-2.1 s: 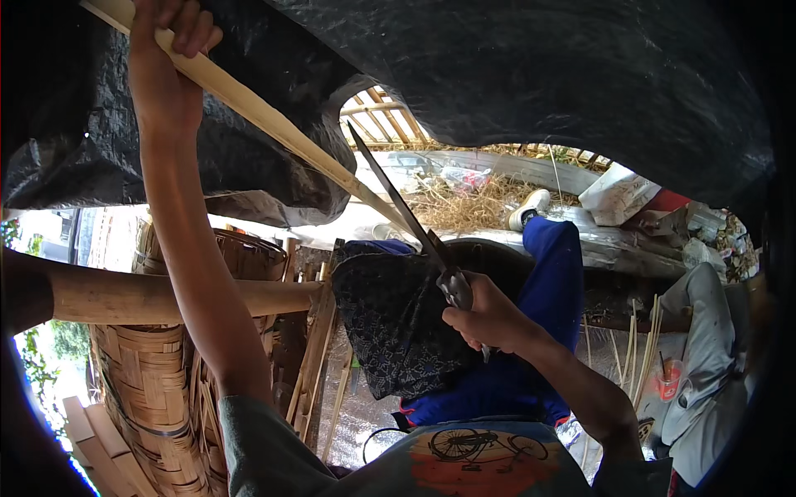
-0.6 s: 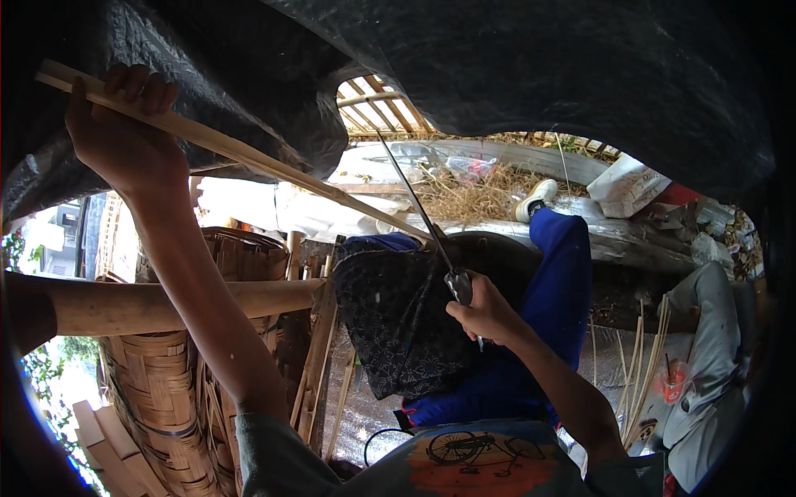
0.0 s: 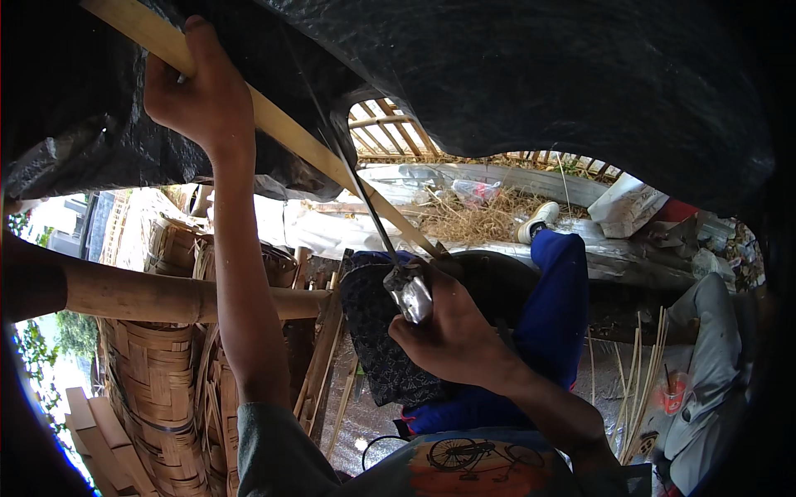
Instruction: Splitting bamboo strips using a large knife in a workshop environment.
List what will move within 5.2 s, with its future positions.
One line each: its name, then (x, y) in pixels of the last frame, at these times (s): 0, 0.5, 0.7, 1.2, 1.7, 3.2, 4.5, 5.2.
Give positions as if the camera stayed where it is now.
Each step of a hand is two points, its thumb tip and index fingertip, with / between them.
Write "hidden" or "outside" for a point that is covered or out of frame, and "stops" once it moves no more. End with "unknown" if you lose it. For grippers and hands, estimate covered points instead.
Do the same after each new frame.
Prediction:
long flat bamboo strip: (289, 132) (282, 132) (289, 132) (303, 143) (305, 141) (280, 159) (308, 141) (303, 141)
large knife with metal handle: (372, 214) (442, 254) (439, 231) (433, 268) (431, 260) (434, 225) (441, 256) (409, 226)
left hand: (201, 19)/(211, 52) (192, 24)/(202, 41) (207, 24)/(213, 46) (215, 31)/(228, 57) (219, 31)/(225, 48) (186, 55)/(194, 98) (222, 39)/(233, 74) (209, 41)/(217, 69)
right hand: (400, 319)/(406, 276) (460, 331)/(465, 323) (455, 323)/(460, 304) (430, 331)/(431, 322) (429, 326)/(431, 318) (462, 350)/(458, 320) (450, 347)/(450, 322) (434, 330)/(436, 311)

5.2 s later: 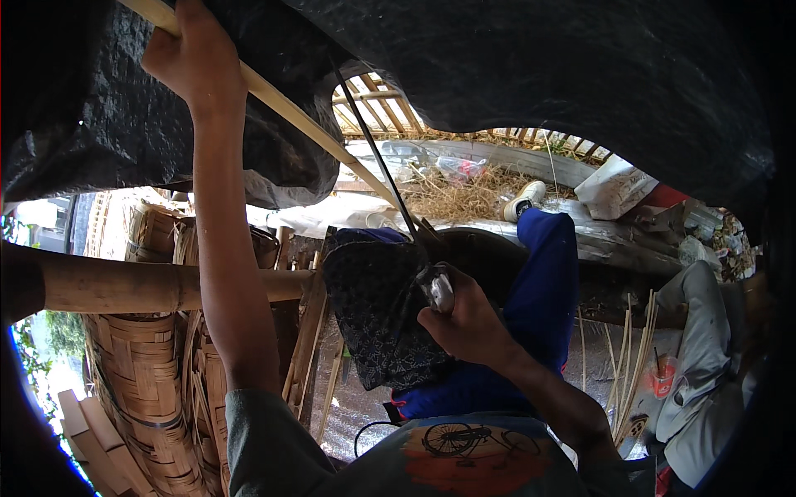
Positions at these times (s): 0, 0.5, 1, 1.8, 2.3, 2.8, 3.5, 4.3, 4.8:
long flat bamboo strip: (285, 107) (286, 99) (293, 101) (298, 98) (295, 102) (284, 104) (282, 93) (279, 99) (280, 103)
large knife with metal handle: (398, 199) (410, 213) (402, 227) (438, 148) (387, 196) (407, 206) (408, 187) (416, 148) (410, 148)
left hand: (189, 4)/(195, 32) outside/(207, 30) outside/(226, 20) outside/(229, 21) outside/(231, 26) (196, 2)/(225, 36) outside/(216, 31) outside/(202, 45) outside/(201, 44)
right hand: (425, 310)/(427, 290) (432, 318)/(432, 292) (429, 312)/(422, 289) (451, 291)/(450, 264) (408, 313)/(412, 278) (417, 313)/(417, 297) (436, 311)/(430, 287) (447, 297)/(447, 276) (445, 292)/(445, 248)

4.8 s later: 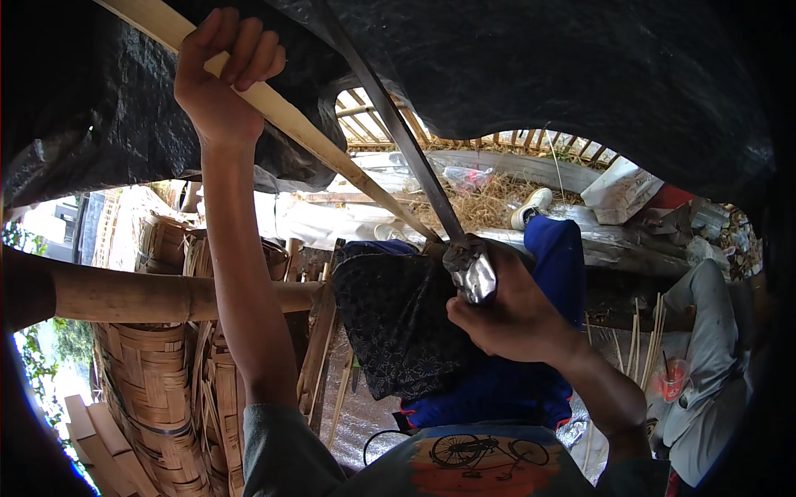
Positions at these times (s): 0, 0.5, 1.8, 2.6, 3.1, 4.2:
long flat bamboo strip: (290, 119) (289, 121) (294, 118) (301, 133) (300, 132) (290, 124)
large knife with metal handle: (417, 162) (413, 207) (412, 178) (442, 256) (426, 187) (446, 253)
right hand: (453, 302)/(453, 259) (462, 320)/(461, 302) (453, 305)/(452, 275) (456, 316)/(461, 313) (458, 295)/(459, 276) (478, 322)/(486, 308)

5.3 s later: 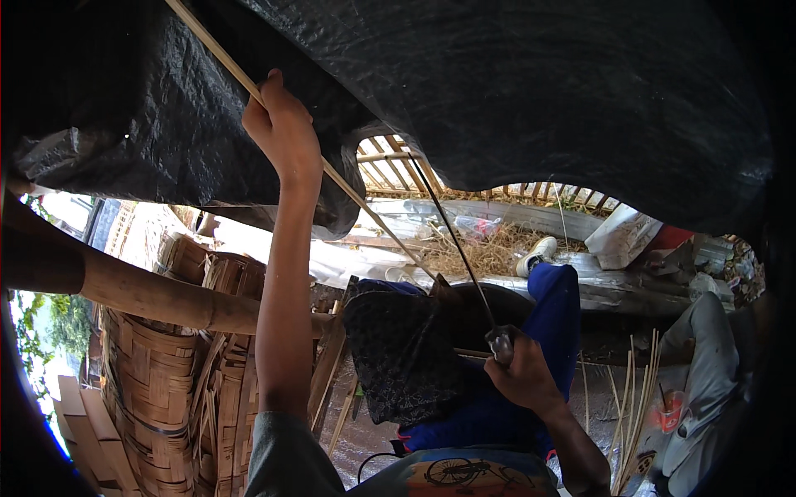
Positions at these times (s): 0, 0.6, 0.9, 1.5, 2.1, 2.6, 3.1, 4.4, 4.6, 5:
long flat bamboo strip: (327, 168) (297, 150) (317, 163) (332, 155) (331, 213) (310, 235) (313, 220) (331, 218) (322, 221) (340, 220)
large knife with metal handle: (466, 265) (477, 271) (453, 286) (444, 268) (539, 325) (525, 307) (484, 293) (443, 258) (452, 223) (496, 266)
left hand: (272, 73)/(289, 106) (268, 75)/(282, 114) (279, 75)/(289, 126) (300, 62)/(308, 121) (285, 106)/(292, 144) (267, 165)/(273, 206) (277, 155)/(284, 196) (281, 165)/(293, 204) (267, 169)/(281, 207) (295, 166)/(304, 201)
right hand: (492, 358)/(494, 342) (497, 372)/(501, 356) (476, 376)/(485, 370) (482, 377)/(484, 363) (527, 413)/(535, 401) (515, 417)/(525, 404) (489, 398)/(498, 390) (458, 357)/(457, 345) (467, 324)/(467, 307) (499, 351)/(503, 343)

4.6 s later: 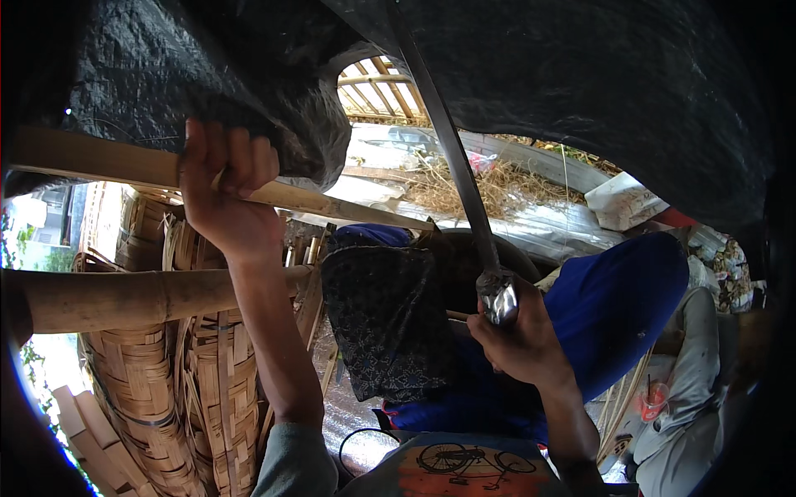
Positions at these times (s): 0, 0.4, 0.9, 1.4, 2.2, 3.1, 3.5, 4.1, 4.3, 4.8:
long flat bamboo strip: (276, 194) (303, 192) (321, 189) (309, 192) (330, 199) (352, 209) (346, 207) (333, 204) (325, 199) (361, 198)
large knife with metal handle: (465, 184) (510, 237) (496, 247) (487, 251) (480, 238) (462, 251) (458, 252) (445, 239) (459, 222) (455, 240)
left hand: (185, 126)/(213, 179) (225, 114)/(245, 168) (246, 126)/(265, 165) (240, 132)/(260, 174) (274, 145)/(284, 187) (281, 164)/(286, 208) (276, 161)/(278, 203) (284, 155)/(291, 194) (292, 166)/(302, 180) (311, 146)/(327, 181)
right hand: (475, 321)/(476, 299) (505, 342)/(510, 332) (495, 329)/(494, 314) (489, 329)/(491, 324) (485, 299)/(490, 299) (478, 297)/(482, 296) (477, 294)/(482, 290) (472, 285)/(476, 284) (480, 277)/(487, 278) (474, 287)/(480, 286)

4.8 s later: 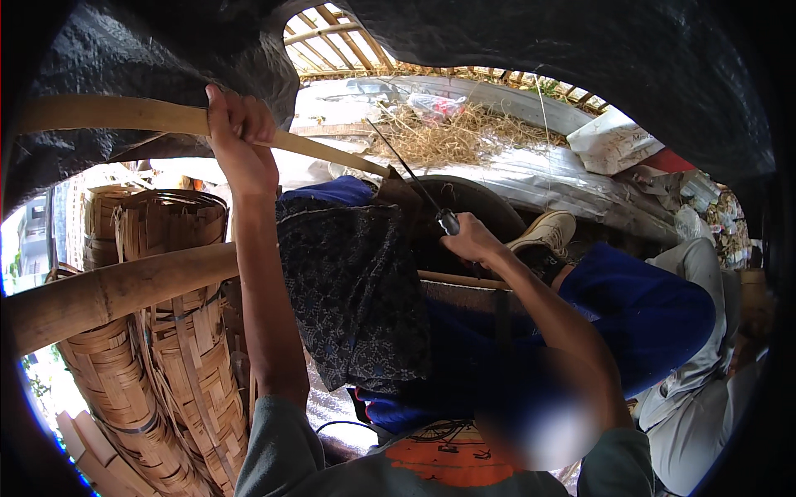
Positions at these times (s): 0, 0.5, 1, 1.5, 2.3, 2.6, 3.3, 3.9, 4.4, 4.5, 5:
long flat bamboo strip: (279, 140) (290, 140) (277, 144) (278, 115) (266, 127) (286, 139) (290, 135) (284, 137) (274, 134) (274, 137) (269, 141)
large knife with metal handle: (419, 186) (417, 204) (426, 200) (434, 158) (431, 151) (428, 155) (418, 206) (402, 200) (412, 196) (399, 182) (398, 172)
left hand: (210, 90)/(235, 127) (249, 91)/(240, 137) (229, 95)/(226, 139) (261, 86)/(262, 93) (202, 67)/(206, 120) (240, 75)/(240, 132) (240, 73)/(242, 123) (231, 79)/(237, 121) (222, 78)/(226, 125) (220, 77)/(222, 126) (219, 88)/(220, 138)
right hand: (447, 239)/(454, 238) (441, 241)/(446, 238) (459, 241)/(466, 238) (463, 213)/(470, 208) (461, 214)/(470, 201) (461, 219)/(471, 216) (440, 253)/(444, 251) (432, 253)/(437, 253) (441, 246)/(449, 248) (434, 241)/(443, 242) (435, 240)/(442, 237)

